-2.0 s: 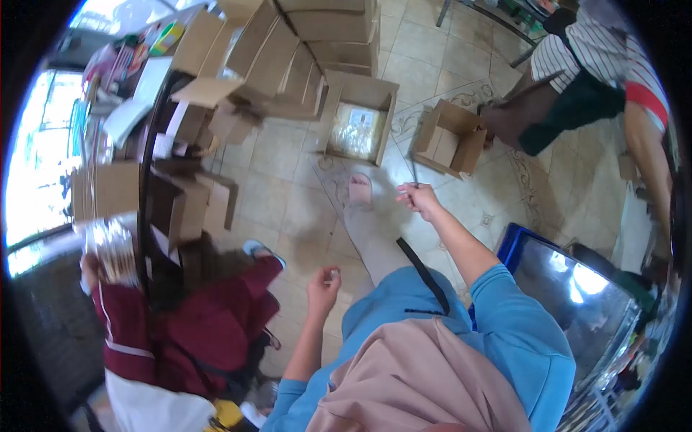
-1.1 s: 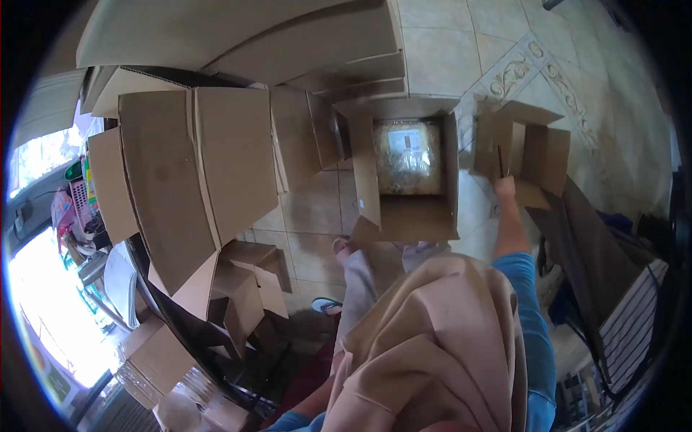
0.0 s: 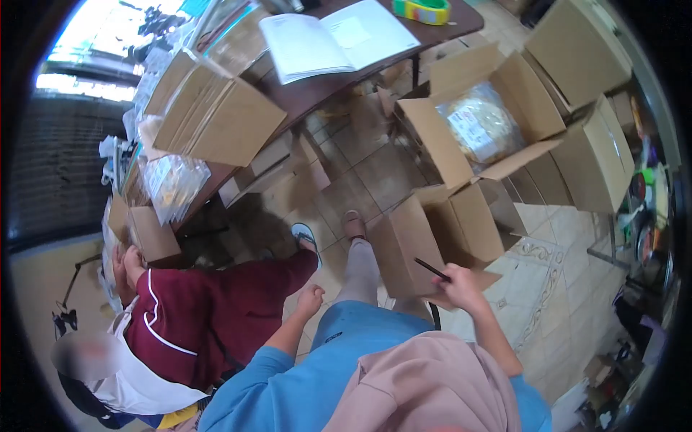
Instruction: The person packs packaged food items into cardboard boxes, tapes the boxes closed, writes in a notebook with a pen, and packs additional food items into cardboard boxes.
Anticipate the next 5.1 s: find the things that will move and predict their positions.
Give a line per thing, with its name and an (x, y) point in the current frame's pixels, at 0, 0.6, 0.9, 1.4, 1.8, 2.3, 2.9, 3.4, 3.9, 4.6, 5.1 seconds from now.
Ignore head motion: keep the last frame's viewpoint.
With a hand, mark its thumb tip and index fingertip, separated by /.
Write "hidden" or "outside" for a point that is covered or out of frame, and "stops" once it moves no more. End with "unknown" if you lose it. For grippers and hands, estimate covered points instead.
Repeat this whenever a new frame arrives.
black pen: (432, 270) (344, 127) (231, 31) (171, 94) (165, 141) (148, 124) (171, 146) (153, 94) (140, 37) outside hidden
small empty cardboard box: (438, 240) (302, 160) hidden hidden hidden hidden hidden hidden hidden hidden hidden
cardboard box of packaged pizzas: (214, 113) (214, 113) (214, 113) (215, 105) (197, 110) (180, 105) (180, 104) (176, 106) (188, 107) (194, 101) (214, 102)
pizza in clear plastic bag: hidden (169, 104) (169, 104) (169, 104) (169, 104) (162, 107) (187, 107) (147, 97) (141, 71) (144, 45) (168, 22)
left hand: (320, 289)/(323, 291) (265, 269)/(271, 264) (234, 213)/(240, 206) (155, 145)/(151, 142) (162, 152)/(156, 146) (151, 168)/(142, 163) (154, 151)/(149, 149) (161, 142)/(157, 138) (198, 101)/(204, 92) (180, 82)/(180, 74) (204, 78)/(204, 63)
right hand: (445, 282)/(439, 280) (333, 150)/(328, 144) (215, 68)/(220, 67) (179, 78)/(183, 78) (170, 124)/(168, 127) (151, 105)/(146, 108) (175, 126)/(170, 135) (148, 96)/(142, 100) (142, 60)/(134, 63) (130, 8)/(132, 16) outside

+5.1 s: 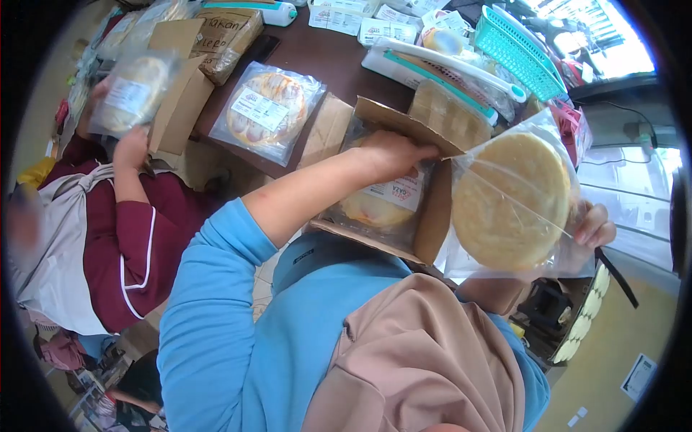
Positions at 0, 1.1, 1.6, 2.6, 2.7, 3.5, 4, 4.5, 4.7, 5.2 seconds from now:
black pen: (614, 274) hidden hidden (540, 38) (532, 54) (481, 135) hidden hidden hidden (471, 167)
pizza in clear plastic bag: (511, 201) (536, 131) (536, 118) (489, 85) (475, 102) (446, 106) stops
left hand: (412, 171)/(431, 157) (432, 156)/(428, 153) (455, 149)/(450, 145) (399, 115)/(395, 104) (396, 120)/(392, 105) (321, 62)/(328, 58) (363, 114)/(350, 111) (358, 111)/(344, 109) (349, 102)/(339, 94) (450, 146)/(453, 137)
right hand: (592, 230)/(585, 243) (584, 104)/(572, 94) (578, 75)/(562, 69) (528, 35)/(531, 37) (487, 40)/(490, 40) (473, 143)/(480, 144) (381, 111)/(385, 101) (384, 106)/(382, 100) (479, 85)/(472, 80) (464, 167)/(465, 177)

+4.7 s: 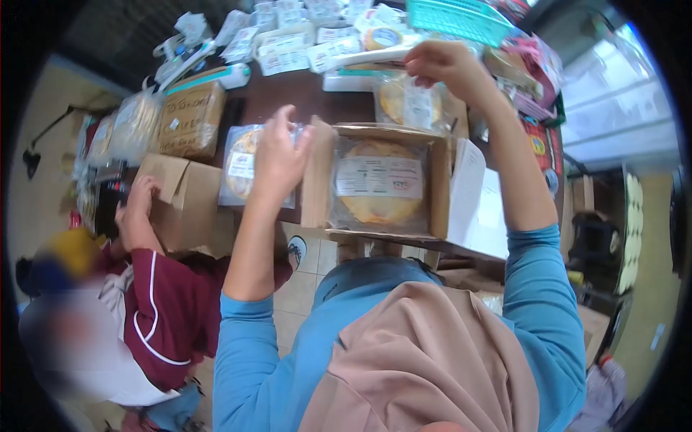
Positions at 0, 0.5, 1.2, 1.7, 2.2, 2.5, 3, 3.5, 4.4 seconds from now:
black pen: hidden (454, 141) (503, 93) (477, 91) (489, 110) (497, 134) (460, 171) (461, 156) (443, 113)
strip of clear tape: hidden hidden hidden hidden hidden hidden (439, 130) (439, 146) (442, 133)
left hand: (313, 133)/(304, 130) (420, 131)/(421, 122) (467, 107)/(455, 103) (472, 116)/(458, 115) (423, 139)/(425, 132) (427, 133)/(429, 130) (425, 138)/(422, 133) (426, 134)/(422, 131) (262, 232)/(267, 234)
right hand: (412, 64)/(406, 63) (447, 143)/(453, 152) (482, 92)/(480, 96) (470, 103)/(464, 104) (486, 99)/(468, 111) (460, 119)/(461, 122) (443, 156)/(443, 142) (445, 149)/(440, 135) (444, 95)/(442, 86)

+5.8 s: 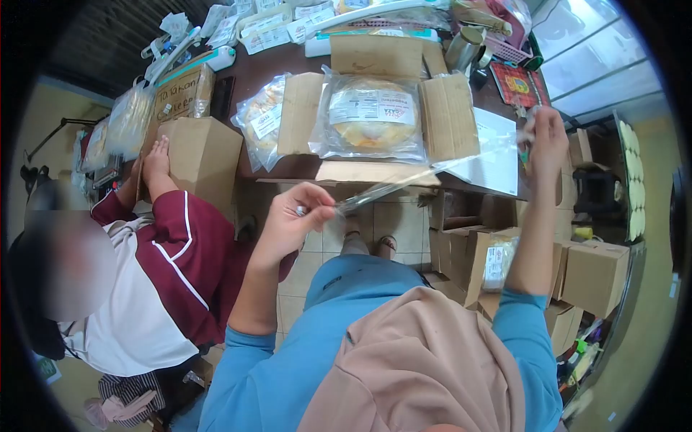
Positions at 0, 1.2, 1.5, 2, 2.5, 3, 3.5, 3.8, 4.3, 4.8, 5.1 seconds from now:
strip of clear tape: (427, 173) (608, 81) (496, 90) (475, 239) (447, 252) (466, 253) (530, 195) hidden hidden hidden hidden
left hand: (336, 216)/(329, 185) (386, 219)/(371, 174) (513, 209)/(495, 106) (430, 251)/(427, 203) (464, 264)/(460, 243) (385, 305)/(398, 286) (335, 235)/(343, 207) (278, 201)/(277, 188) (337, 129)/(336, 105) (381, 133)/(373, 100) (379, 131)/(374, 100)

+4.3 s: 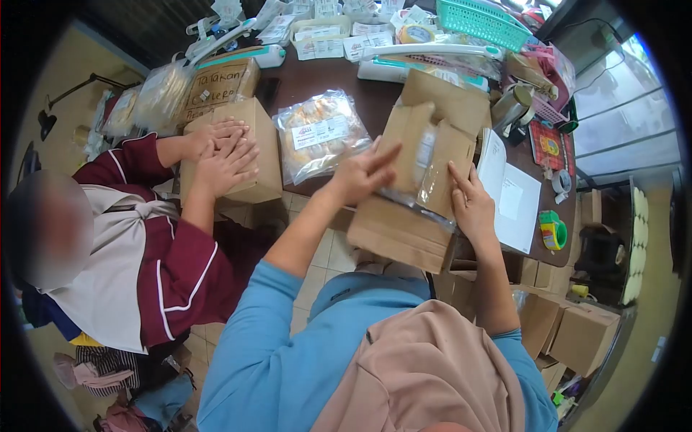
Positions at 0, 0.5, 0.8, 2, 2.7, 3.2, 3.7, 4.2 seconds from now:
cardboard box of packaged pizzas: (422, 173) (424, 166) (425, 166) (409, 174) (405, 174) (413, 178) (413, 178) (395, 201)
left hand: (391, 170)/(393, 144) (432, 184)/(430, 149) (431, 181)/(431, 149) (425, 203)/(416, 169) (427, 201)/(416, 162) (436, 187)/(417, 137) (444, 185)/(420, 141) (408, 147)/(428, 135)
right hand: (456, 189)/(455, 162) (468, 175)/(460, 164) (486, 115)/(477, 112) (450, 159)/(419, 127) (442, 153)/(412, 143) (447, 164)/(430, 129) (359, 122)/(328, 105) (248, 163)/(239, 162)

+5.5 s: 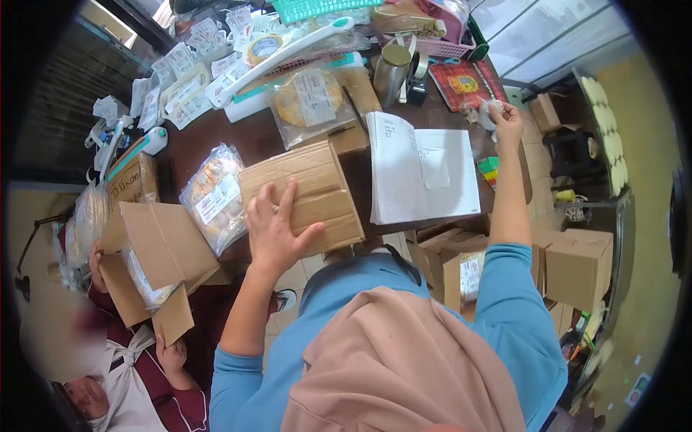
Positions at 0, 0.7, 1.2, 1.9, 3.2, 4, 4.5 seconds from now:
black pen: hidden (350, 98) (343, 78) hidden hidden hidden hidden
green and yellow tape dispenser: (489, 171) (489, 171) (489, 171) (498, 169) (282, 214) (302, 192) (280, 201)
left hand: (321, 227)/(292, 184) (317, 218)/(289, 183) (313, 222)/(290, 187) (312, 221)/(294, 184) (136, 307)/(120, 293) (222, 228)/(225, 223) (253, 201)/(280, 206)
right hand: (489, 106)/(497, 102) (356, 110)/(365, 106) (348, 90)/(350, 84) (497, 172)/(506, 165) (339, 196)/(297, 153) (349, 200)/(310, 153) (341, 200)/(295, 158)

